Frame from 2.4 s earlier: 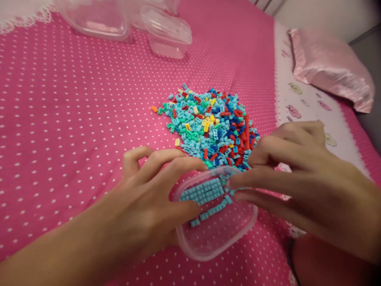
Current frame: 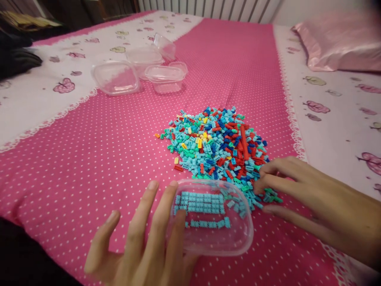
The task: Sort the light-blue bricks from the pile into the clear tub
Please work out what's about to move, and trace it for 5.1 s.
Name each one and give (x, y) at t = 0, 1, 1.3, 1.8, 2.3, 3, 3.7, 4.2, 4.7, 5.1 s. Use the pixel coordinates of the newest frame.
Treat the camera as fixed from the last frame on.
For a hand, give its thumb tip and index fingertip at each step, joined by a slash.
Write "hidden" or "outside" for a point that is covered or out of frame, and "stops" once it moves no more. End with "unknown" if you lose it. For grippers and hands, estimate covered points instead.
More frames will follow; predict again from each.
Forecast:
clear plastic tub with rows of light-blue bricks: (210, 217) (203, 216) (201, 215) (209, 226) (205, 230) (210, 231) (212, 232) (207, 234) (211, 232) (207, 224)
small light-blue brick: hidden hidden hidden (246, 224) (205, 232) hidden hidden hidden hidden hidden
left hand: (195, 232)/(185, 208) (189, 234)/(184, 204) (179, 226)/(182, 194) (197, 236)/(186, 214) (188, 237)/(189, 229) (186, 235)/(194, 237) (187, 238)/(194, 242) (188, 247)/(190, 235) (196, 274)/(207, 256) (206, 265)/(213, 253)
right hand: (263, 203)/(257, 198) (265, 209)/(251, 200) (248, 203)/(247, 207) (256, 218)/(241, 218) (213, 224)/(213, 240) (214, 228)/(214, 245) (213, 224)/(211, 240) (222, 204)/(220, 219) (254, 171)/(247, 176) (263, 195)/(256, 197)

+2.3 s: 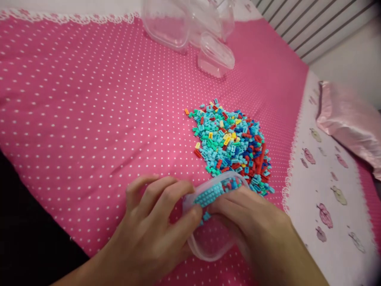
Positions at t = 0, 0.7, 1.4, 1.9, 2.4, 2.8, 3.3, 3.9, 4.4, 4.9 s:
small light-blue brick: hidden hidden hidden hidden hidden hidden hidden (256, 204) (216, 192) hidden
left hand: (194, 216)/(199, 209) (191, 214)/(197, 217) (190, 216)/(194, 222) (198, 225)/(197, 215) (199, 249)/(208, 237) (217, 245)/(213, 236) (222, 258)/(212, 224) (221, 241)/(212, 224) (212, 224)/(204, 231) (209, 223)/(204, 230)
right hand: (217, 212)/(213, 225) (214, 216)/(213, 230) (215, 212)/(210, 225) (242, 199)/(237, 211) (263, 183)/(254, 184) (258, 204)/(253, 204) (246, 200)/(246, 205) (263, 209)/(255, 209) (223, 195)/(220, 208) (220, 198)/(219, 216)

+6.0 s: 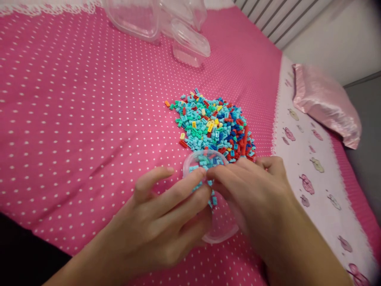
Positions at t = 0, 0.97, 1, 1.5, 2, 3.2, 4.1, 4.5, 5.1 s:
left hand: (205, 219)/(202, 218) (200, 199)/(201, 201) (201, 201)/(201, 202) (204, 213)/(203, 205) (201, 213)/(202, 206) (193, 204)/(200, 198) (189, 204)/(203, 187) (183, 198)/(197, 173) (182, 200)/(200, 175)
right hand: (222, 179)/(212, 186) (217, 184)/(208, 178) (218, 183)/(208, 177) (215, 187)/(207, 179) (216, 188)/(208, 179) (208, 191)/(209, 183) (219, 183)/(208, 175) (222, 181)/(210, 178) (223, 186)/(209, 182)

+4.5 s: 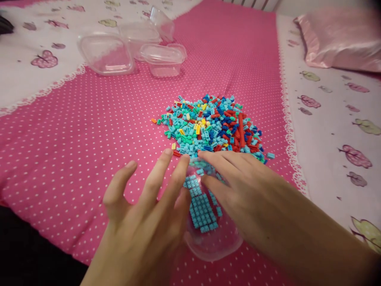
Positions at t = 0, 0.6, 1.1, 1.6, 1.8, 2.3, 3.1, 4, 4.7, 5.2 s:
clear plastic tub with rows of light-blue bricks: (207, 210) (207, 210) (207, 211) (208, 210) (207, 210) (207, 211) (205, 210) (214, 205) (206, 203) (206, 203)
left hand: (179, 210)/(192, 182) (178, 213)/(194, 183) (178, 210)/(194, 184) (182, 207)/(196, 182) (181, 206)/(195, 184) (182, 203)/(196, 187) (203, 221)/(182, 167) (203, 220)/(192, 176) (208, 224)/(192, 175) (203, 220)/(192, 175)
right hand: (216, 186)/(205, 184) (217, 190)/(205, 188) (216, 190)/(205, 187) (215, 190)/(206, 189) (216, 191)/(205, 191) (217, 189)/(209, 194) (277, 163)/(254, 160) (246, 180)/(239, 186) (210, 180)/(202, 185) (212, 184)/(206, 189)

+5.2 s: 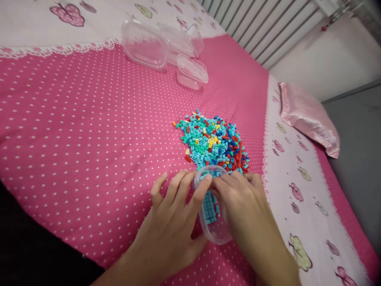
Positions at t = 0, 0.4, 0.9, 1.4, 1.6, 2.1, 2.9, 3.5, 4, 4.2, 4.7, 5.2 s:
left hand: (205, 219)/(209, 179) (206, 219)/(209, 179) (207, 220)/(210, 179) (209, 220)/(210, 180) (211, 220)/(211, 180) (225, 219)/(215, 185) (210, 220)/(212, 199) (208, 216)/(211, 187) (207, 214)/(213, 183) stops
right hand: (215, 190)/(211, 193) (213, 189)/(209, 193) (215, 190)/(208, 190) (215, 189)/(210, 192) (219, 193)/(217, 194) (220, 187)/(219, 193) (218, 194)/(216, 197) (237, 184)/(236, 194) (222, 182)/(218, 186) (217, 182)/(214, 184) (223, 178)/(216, 178) (257, 178)/(235, 176)

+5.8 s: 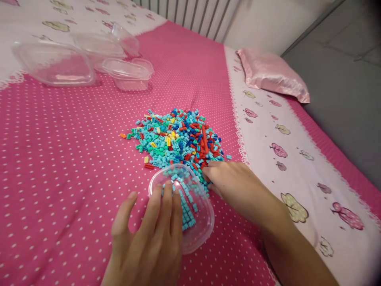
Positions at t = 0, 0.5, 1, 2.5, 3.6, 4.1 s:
clear plastic tub with rows of light-blue bricks: (182, 208) (180, 221) (177, 224) stops
small light-blue brick: hidden hidden (204, 185) (173, 197) hidden (178, 198)
left hand: (177, 230)/(180, 191) (173, 242)/(177, 205) (168, 251)/(172, 227) (187, 248)/(168, 215) (186, 236)/(171, 210) (187, 239)/(171, 202)
right hand: (217, 180)/(212, 187) (217, 180)/(212, 187) (215, 188)/(207, 192) (173, 186)/(170, 189) (172, 189)/(170, 188) (180, 191)/(173, 190)

